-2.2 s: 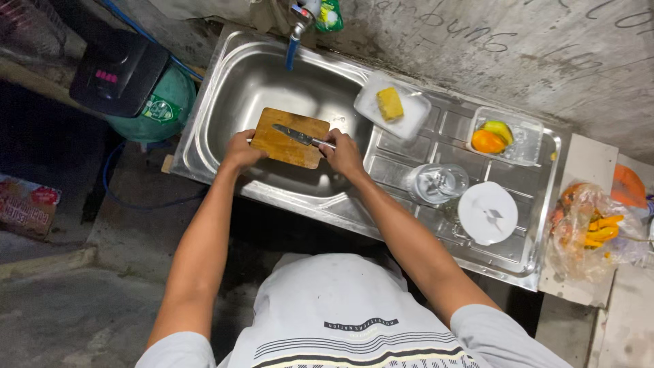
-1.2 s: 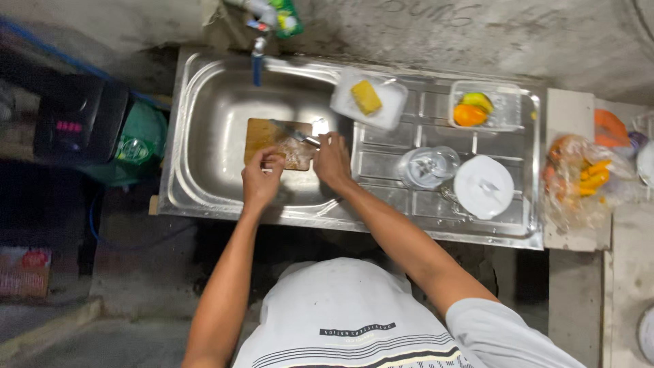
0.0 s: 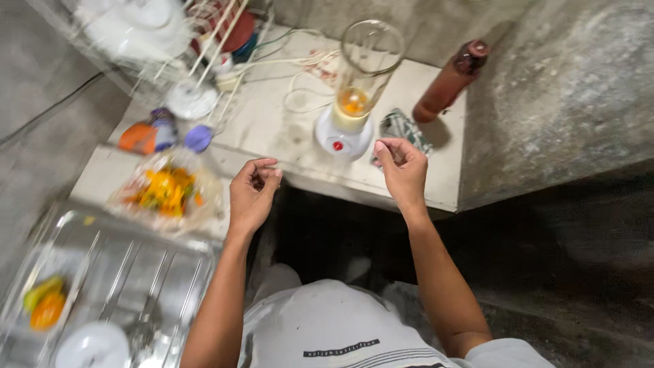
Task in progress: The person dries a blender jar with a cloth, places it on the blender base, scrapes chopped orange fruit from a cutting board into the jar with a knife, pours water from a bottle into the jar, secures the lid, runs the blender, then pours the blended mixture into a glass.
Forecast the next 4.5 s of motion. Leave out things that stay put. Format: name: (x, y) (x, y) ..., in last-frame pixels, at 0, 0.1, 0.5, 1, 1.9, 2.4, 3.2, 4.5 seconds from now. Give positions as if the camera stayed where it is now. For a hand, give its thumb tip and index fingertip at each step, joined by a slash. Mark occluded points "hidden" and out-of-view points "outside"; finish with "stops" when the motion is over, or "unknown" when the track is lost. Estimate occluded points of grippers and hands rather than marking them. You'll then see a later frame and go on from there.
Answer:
maroon flip-top water bottle: (450, 83) (450, 83) (450, 83) (464, 79) (464, 67) (459, 7) outside outside
left hand: (278, 172)/(275, 163) (302, 155)/(298, 145) (357, 100)/(353, 81) (376, 99)/(381, 19) (367, 99)/(360, 21) (357, 93)/(360, 19) (355, 86)/(367, 18) (349, 87)/(358, 26)
right hand: (378, 144)/(377, 142) (413, 134)/(413, 132) (486, 83)/(527, 79) (467, 67)/(505, 45) (451, 55)/(486, 32) outside outside outside

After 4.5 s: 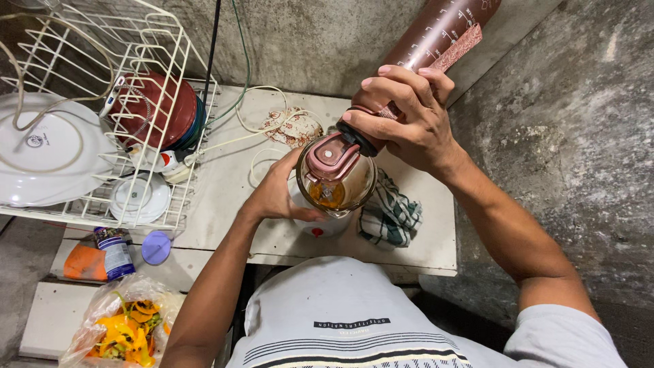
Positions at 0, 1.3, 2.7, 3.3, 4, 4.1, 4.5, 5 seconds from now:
maroon flip-top water bottle: (417, 66) (422, 76) (397, 136) (371, 124) (367, 112) (343, 109) stops
left hand: (322, 217)/(322, 147) (314, 218)/(316, 141) (334, 225)/(316, 152) (337, 225)/(312, 154) (303, 247)/(255, 190) (286, 252)/(240, 209) (192, 301)/(171, 293) outside
right hand: (362, 120)/(346, 117) (364, 122)/(357, 112) (383, 137)/(434, 96) (353, 131)/(382, 103) (336, 144)/(387, 91) (330, 151)/(387, 98) (357, 194)/(355, 192) outside

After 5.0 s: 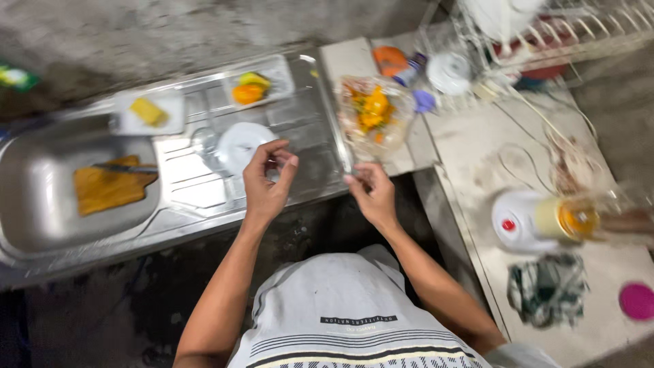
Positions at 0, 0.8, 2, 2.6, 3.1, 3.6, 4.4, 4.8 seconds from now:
white round blender lid: (245, 148) (198, 115) (235, 71) (320, 82) (515, 132) outside outside outside
left hand: (294, 158)/(286, 143) (176, 122)/(171, 124) (225, 96)/(204, 61) (307, 91)/(301, 70) (487, 146)/(499, 114) outside outside outside
right hand: (348, 177)/(355, 168) (194, 141)/(168, 88) (243, 87)/(243, 80) (324, 86)/(330, 76) (526, 137)/(540, 128) outside outside outside

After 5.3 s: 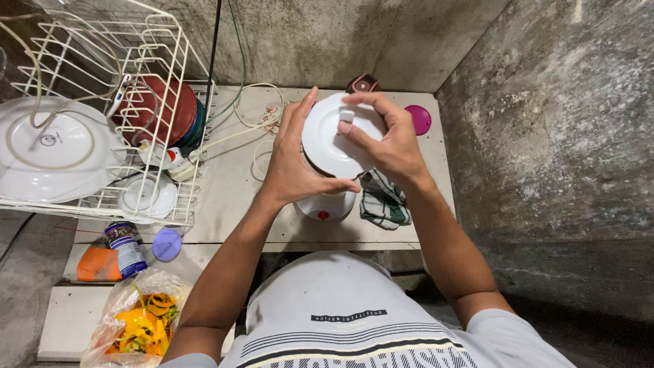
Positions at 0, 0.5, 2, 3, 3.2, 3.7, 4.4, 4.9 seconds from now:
green and white checked cloth: (384, 200) (384, 200) (384, 200) (384, 200) (384, 200) (384, 200) (378, 193) (322, 105)
left hand: (357, 190)/(316, 92) (337, 183)/(294, 89) (303, 115)/(309, 90) (336, 164)/(329, 111) (336, 163)/(330, 110) (339, 170)/(328, 113) (329, 181)/(302, 109) (351, 191)/(319, 106)
right hand: (341, 130)/(345, 106) (349, 150)/(354, 100) (358, 178)/(374, 136) (361, 152)/(356, 126) (360, 149)/(357, 127) (364, 148)/(359, 128) (392, 185)/(398, 163) (362, 136)/(341, 102)

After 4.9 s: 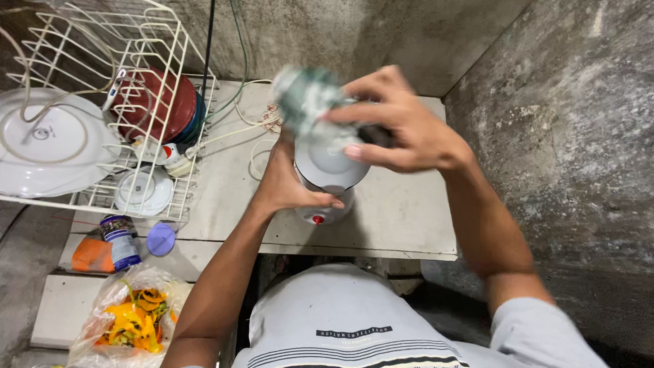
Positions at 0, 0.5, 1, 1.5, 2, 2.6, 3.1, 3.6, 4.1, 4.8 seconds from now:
green and white checked cloth: (319, 107) (315, 124) (362, 164) (325, 130) (326, 157) (353, 89) (338, 115) (379, 217) (390, 184) (389, 189)
left hand: (341, 205)/(312, 114) (338, 190)/(308, 118) (343, 200)/(297, 104) (342, 198)/(333, 134) (338, 183)/(323, 132) (335, 196)/(306, 112) (335, 193)/(310, 121) (334, 196)/(307, 117) (316, 214)/(301, 155) (305, 228)/(302, 168)
right hand: (353, 152)/(333, 114) (326, 134)/(315, 121) (364, 188)/(366, 161) (304, 168)/(305, 126) (368, 182)/(331, 185) (366, 106)/(356, 74) (341, 153)/(332, 131) (394, 204)/(385, 189) (373, 199)/(382, 193) (317, 227)/(324, 229)

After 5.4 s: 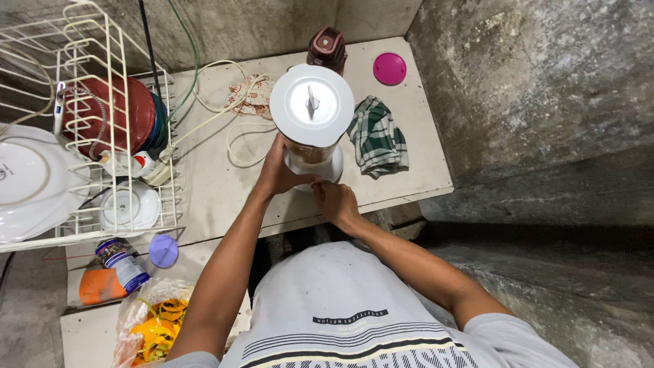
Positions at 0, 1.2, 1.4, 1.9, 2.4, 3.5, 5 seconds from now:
left hand: (319, 179)/(299, 131) (322, 174)/(302, 131) (321, 174)/(301, 131) (322, 172)/(297, 134) (321, 173)/(299, 131) (316, 185)/(306, 140) (323, 178)/(313, 144)
right hand: (315, 187)/(320, 189) (314, 187)/(314, 190) (313, 188)/(313, 191) (312, 191)/(316, 192) (320, 186)/(334, 180) (300, 176)/(316, 140) (301, 176)/(319, 144)

